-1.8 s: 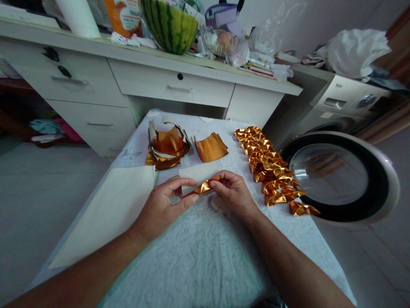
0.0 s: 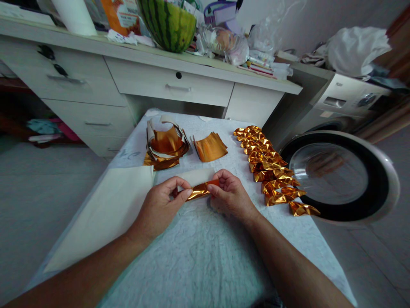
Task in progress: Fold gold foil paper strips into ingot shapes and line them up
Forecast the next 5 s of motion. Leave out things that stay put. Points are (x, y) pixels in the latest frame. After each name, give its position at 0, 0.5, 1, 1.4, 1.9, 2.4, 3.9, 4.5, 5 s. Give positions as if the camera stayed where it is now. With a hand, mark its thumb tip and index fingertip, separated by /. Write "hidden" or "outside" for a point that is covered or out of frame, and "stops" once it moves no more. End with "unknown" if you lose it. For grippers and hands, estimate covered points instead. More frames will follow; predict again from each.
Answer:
left hand: (191, 190)/(189, 192) (191, 192)/(188, 180) (188, 186)/(181, 169) (188, 185)/(183, 185) (186, 184)/(182, 183) stops

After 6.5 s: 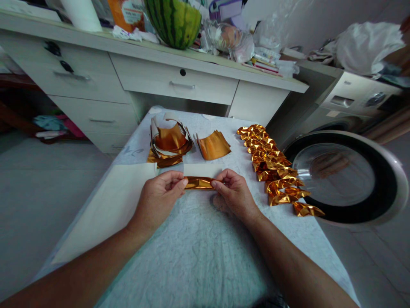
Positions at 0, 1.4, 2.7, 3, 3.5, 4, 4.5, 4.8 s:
gold foil paper strip with white backing: (199, 181) (198, 180) (199, 181) (202, 182) (203, 187) (201, 190) (200, 192) (199, 193)
left hand: (189, 179)/(187, 179) (188, 180)/(186, 180) (188, 179)/(186, 181) (190, 182)/(188, 186) (189, 188)/(189, 192) (188, 190)/(189, 193) (185, 190)/(189, 183) (185, 192)/(192, 192)
right hand: (211, 182)/(218, 185) (211, 183)/(217, 185) (211, 183)/(217, 185) (215, 181)/(219, 170) (216, 185)/(217, 169) (209, 187)/(207, 188) (201, 194)/(203, 192) (200, 193)/(203, 191)

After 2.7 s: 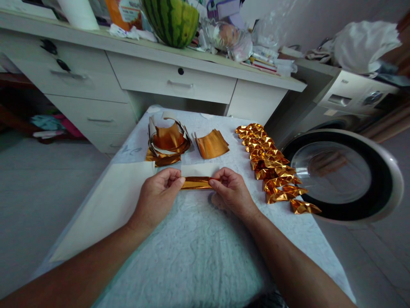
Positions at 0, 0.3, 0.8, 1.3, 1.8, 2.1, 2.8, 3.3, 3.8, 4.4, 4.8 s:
gold foil paper strip with white backing: (197, 180) (200, 181) (201, 186) (200, 188) (198, 190) (198, 191) (197, 190) (194, 189) (199, 190) (202, 189) (203, 189)
left hand: (186, 178)/(184, 180) (188, 180)/(186, 184) (188, 187)/(187, 190) (186, 189)/(187, 191) (183, 189)/(187, 182) (183, 191)/(191, 191) (189, 192)/(187, 182) (189, 191)/(187, 183) (185, 192)/(188, 183) (185, 193)/(189, 189) (185, 193)/(189, 188)
right hand: (209, 181)/(215, 183) (213, 180)/(217, 169) (214, 183)/(215, 168) (207, 186)/(206, 186) (199, 192)/(201, 191) (199, 192)/(201, 189) (199, 192)/(200, 189) (195, 192)/(198, 190) (194, 194)/(197, 177) (216, 192)/(216, 166) (226, 190)/(219, 166)

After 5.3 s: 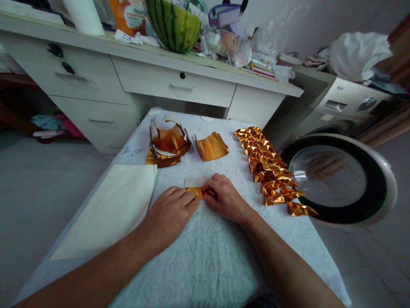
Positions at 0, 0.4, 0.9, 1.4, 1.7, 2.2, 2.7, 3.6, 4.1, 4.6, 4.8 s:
left hand: (192, 204)/(199, 202) (179, 209)/(187, 206) (191, 200)/(197, 193) (191, 190)/(199, 184) (194, 196)/(201, 187) (198, 199)/(200, 201) (200, 200)/(202, 202) (199, 194)/(199, 198) (199, 196)/(206, 193) stops
right hand: (207, 196)/(203, 193) (208, 198)/(204, 193) (210, 196)/(204, 197) (218, 193)/(211, 190) (212, 194)/(206, 196) (211, 197)/(208, 199) (208, 199)/(206, 200) (210, 193)/(211, 196) (211, 192)/(211, 196) (211, 192)/(210, 186) (210, 192)/(210, 182)

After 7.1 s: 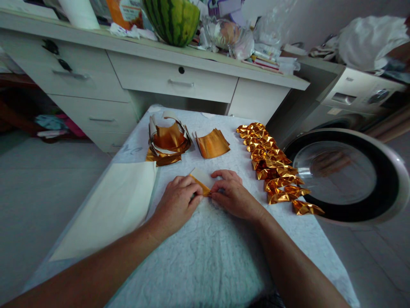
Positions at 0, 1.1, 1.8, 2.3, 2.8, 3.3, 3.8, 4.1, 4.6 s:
left hand: (201, 195)/(201, 198) (200, 194)/(206, 191) (200, 195)/(209, 191) (200, 195)/(210, 191) (200, 195)/(210, 191) (200, 194)/(209, 191) (200, 192)/(207, 187) (192, 188)/(197, 171) (193, 186)/(193, 165)
right hand: (213, 194)/(212, 197) (212, 190)/(213, 196) (211, 190)/(212, 194) (211, 190)/(213, 194) (210, 190)/(213, 179) (216, 192)/(216, 168) (210, 192)/(216, 177) (211, 195)/(214, 180) (213, 192)/(216, 169)

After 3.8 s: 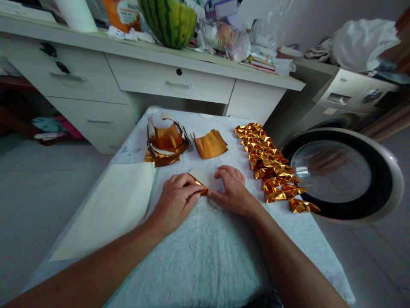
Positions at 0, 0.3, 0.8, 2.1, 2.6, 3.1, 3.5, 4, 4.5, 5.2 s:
gold foil paper strip with white backing: (199, 183) (198, 184) (199, 181) (206, 182) (205, 188) (202, 191) (200, 192) (198, 193) stops
left hand: (198, 192)/(205, 187) (191, 188)/(195, 171) (191, 186)/(191, 166) (192, 191)/(201, 189) (197, 201)/(204, 202) (198, 201)/(201, 203) (196, 199)/(197, 200) (195, 199)/(194, 200) (193, 197)/(193, 201) (193, 195)/(192, 199)
right hand: (208, 192)/(214, 177) (209, 195)/(212, 180) (211, 192)/(213, 169) (215, 177)/(223, 168) (213, 184)/(213, 186) (209, 199)/(203, 199) (202, 199)/(202, 201) (201, 198)/(201, 201) (200, 196)/(202, 199) (201, 193)/(202, 197)

